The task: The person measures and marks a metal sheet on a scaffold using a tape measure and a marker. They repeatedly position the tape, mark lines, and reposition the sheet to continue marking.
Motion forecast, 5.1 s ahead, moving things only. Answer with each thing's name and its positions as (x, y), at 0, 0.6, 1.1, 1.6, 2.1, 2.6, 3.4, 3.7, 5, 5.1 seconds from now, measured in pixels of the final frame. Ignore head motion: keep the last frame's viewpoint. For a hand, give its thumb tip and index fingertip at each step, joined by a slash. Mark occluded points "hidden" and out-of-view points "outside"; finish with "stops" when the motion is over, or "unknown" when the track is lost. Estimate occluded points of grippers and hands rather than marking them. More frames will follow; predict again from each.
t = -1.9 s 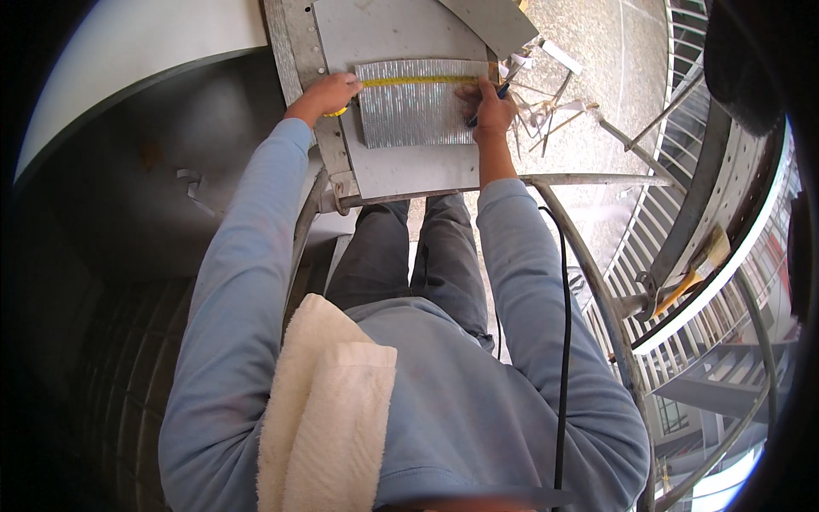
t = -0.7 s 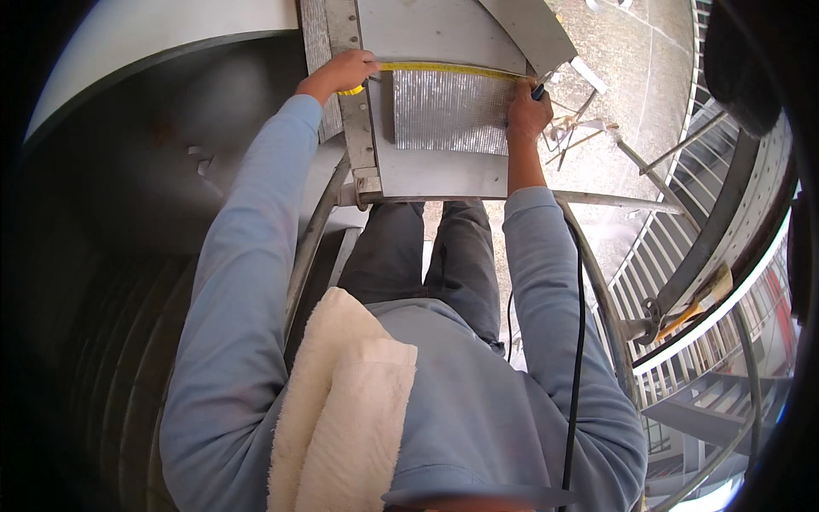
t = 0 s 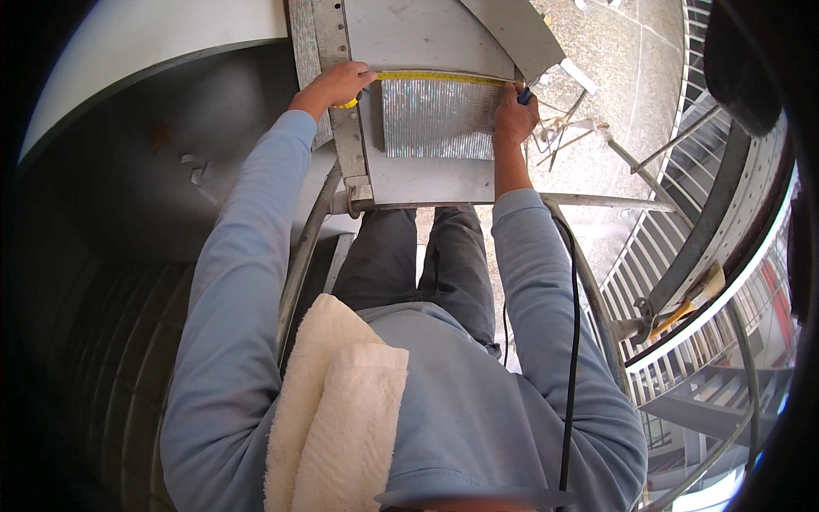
yellow tape measure: (351, 100) (357, 100) (357, 99) (364, 101) (365, 102) (368, 101) stops
blue-handled scissors: (525, 96) (523, 95) (523, 95) (523, 95) (522, 96) (524, 96) (524, 99) (520, 103) (462, 96) (463, 96)
left hand: (375, 76)/(364, 77) (380, 75)/(375, 76) (378, 76)/(375, 78) (390, 77)/(373, 80) stops
right hand: (509, 82)/(512, 88) (508, 84)/(512, 89) (506, 83)/(512, 89) (507, 84)/(513, 89) (506, 86)/(513, 89) (508, 84)/(513, 87) (509, 86)/(514, 93) (506, 89)/(514, 94) (455, 97)/(462, 96) (455, 96)/(462, 92)

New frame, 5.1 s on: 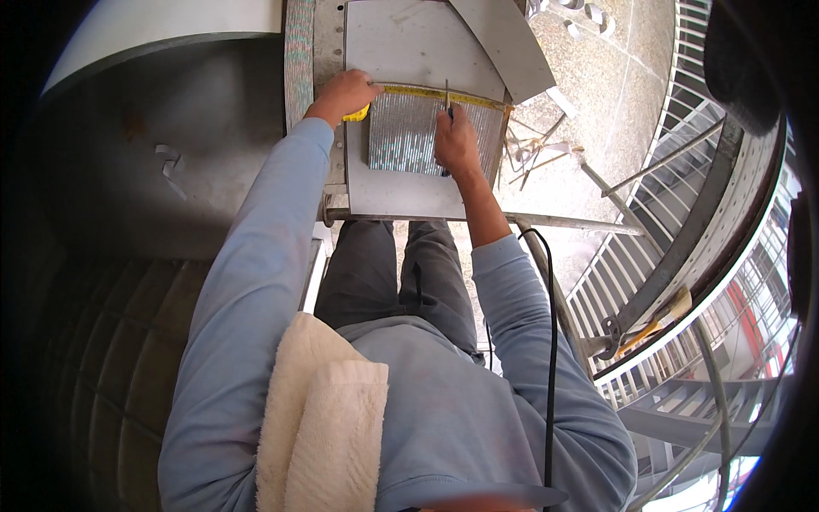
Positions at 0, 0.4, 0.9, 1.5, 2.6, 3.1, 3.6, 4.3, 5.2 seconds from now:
right hand: (442, 112)/(449, 108) (440, 115)/(443, 109) (441, 117)/(443, 112) (440, 118)/(437, 120) (441, 117)/(442, 111) (440, 117)/(442, 107) (439, 116)/(440, 109) (439, 115)/(441, 106) (437, 118)/(436, 125)

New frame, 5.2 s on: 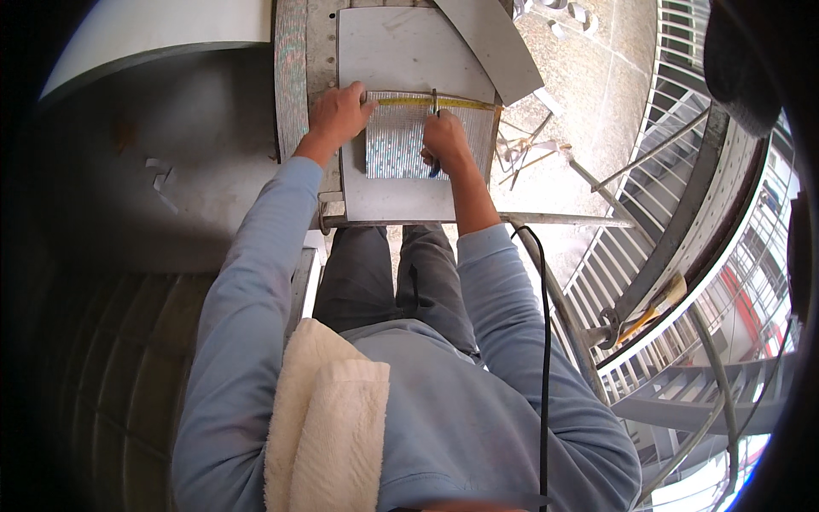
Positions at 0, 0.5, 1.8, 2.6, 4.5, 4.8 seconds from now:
yellow tape measure: (358, 113) (377, 141) (389, 149) (383, 166) (485, 184) (492, 175)
blue-handled scissors: (435, 118) (440, 120) (438, 124) (493, 169) (507, 175) (513, 174)
left hand: (375, 103)/(358, 99) (383, 145)/(395, 117) (390, 147)/(410, 113) (390, 145)/(399, 122) (427, 146)/(419, 95) (426, 142)/(419, 89)
right hand: (429, 123)/(428, 129) (433, 125)/(429, 135) (428, 134)/(430, 138) (472, 155)/(473, 167) (479, 171)/(486, 166) (490, 163)/(500, 165)

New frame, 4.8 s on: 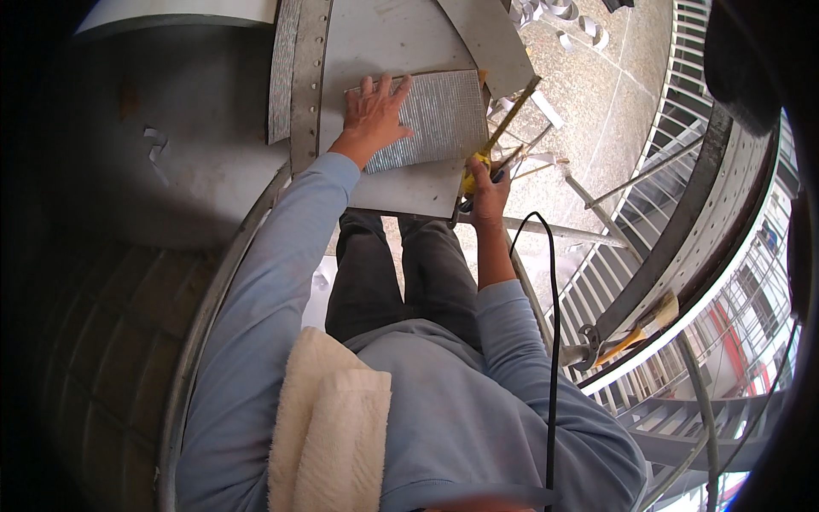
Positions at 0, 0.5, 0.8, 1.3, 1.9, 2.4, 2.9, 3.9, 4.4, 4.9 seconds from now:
yellow tape measure: (475, 172) (464, 171) (450, 178) (443, 175) (427, 157) (428, 162) (428, 161) (431, 162) (430, 168) (391, 146)
blue-handled scissors: (496, 172) (493, 167) (476, 172) (464, 175) (449, 161) (450, 162) (450, 161) (455, 159) (456, 162) (425, 150)
ribbed silver foil sheet: (420, 120) (411, 119) (396, 118) (392, 118) (392, 115) (394, 116) stops
left hand: (409, 132)/(408, 78) (396, 130)/(400, 75) (382, 128)/(391, 73) (382, 130)/(389, 75) (382, 129)/(389, 75) (382, 130)/(389, 76) (381, 130)/(388, 80) (387, 136)/(386, 91) (403, 150)/(387, 98) (411, 144)/(403, 136)
right hand: (473, 158)/(485, 162) (468, 152)/(478, 156) (449, 159)/(461, 159) (437, 163)/(453, 166) (419, 151)/(436, 144) (419, 155)/(438, 144) (421, 154)/(438, 144) (424, 149)/(442, 146) (428, 145)/(441, 148) (409, 134)/(404, 138)

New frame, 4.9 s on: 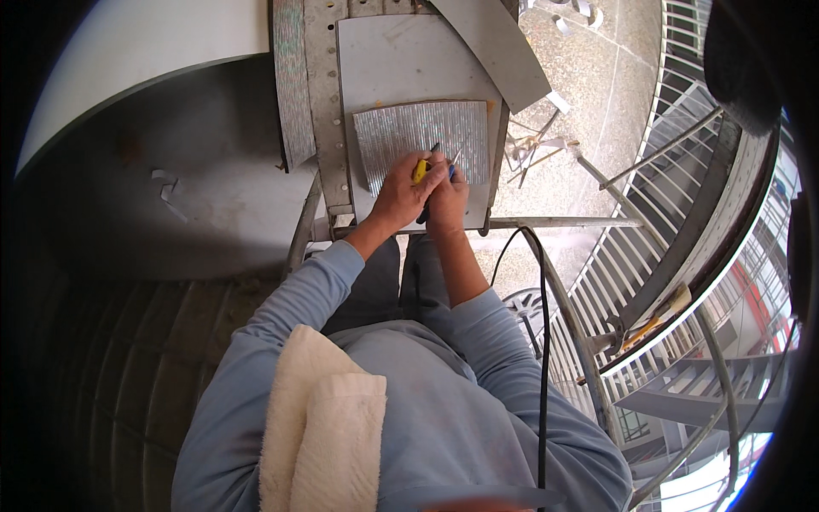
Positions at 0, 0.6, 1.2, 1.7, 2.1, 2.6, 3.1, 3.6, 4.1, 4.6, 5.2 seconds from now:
yellow tape measure: (420, 170) (409, 182) (387, 123) (392, 116) (396, 113) (403, 113) (403, 113) (398, 113) stops
blue-handled scissors: (452, 170) (443, 176) (480, 110) (479, 111) (484, 111) (488, 113) (489, 117) (488, 116) stops
left hand: (440, 171)/(428, 158) (426, 190)/(418, 151) (391, 130)/(382, 113) (393, 117)/(380, 111) (398, 112)/(380, 106) (414, 105)/(381, 108) (412, 107)/(380, 108) (408, 106)/(377, 107) (409, 104)/(376, 106) (413, 103)/(374, 107) (404, 112)/(370, 106)
right hand: (435, 157)/(429, 159) (422, 176)/(423, 175) (460, 104)/(464, 109) (460, 103)/(468, 110) (466, 102)/(473, 108) (471, 102)/(476, 107) (473, 107)/(475, 111) (472, 105)/(474, 110) stops

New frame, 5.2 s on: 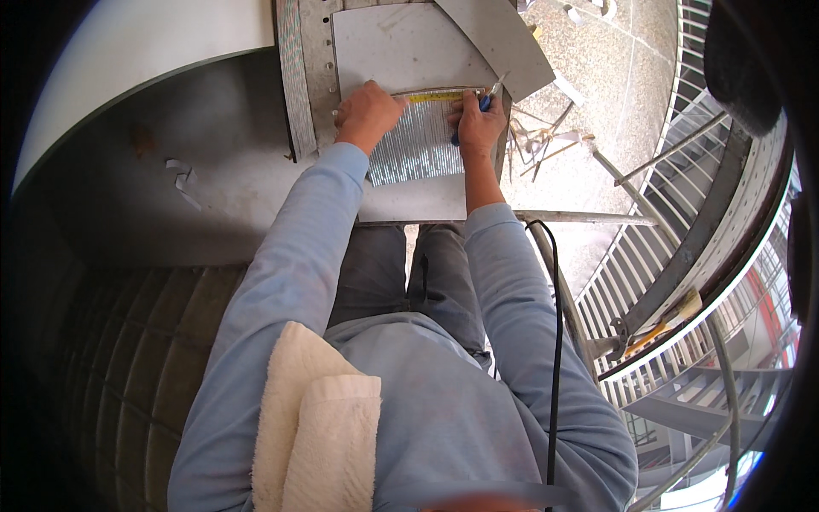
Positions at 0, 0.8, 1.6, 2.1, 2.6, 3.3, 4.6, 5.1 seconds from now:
blue-handled scissors: (485, 101) (483, 99) (482, 99) (490, 115) (478, 106) (477, 104) (432, 108) (439, 105)
right hand: (468, 92)/(471, 97) (466, 90)/(467, 96) (464, 88)/(468, 93) (481, 114)/(490, 111) (472, 107)/(479, 109) (473, 116)/(476, 116) (420, 110)/(432, 110) (417, 101)/(438, 112)

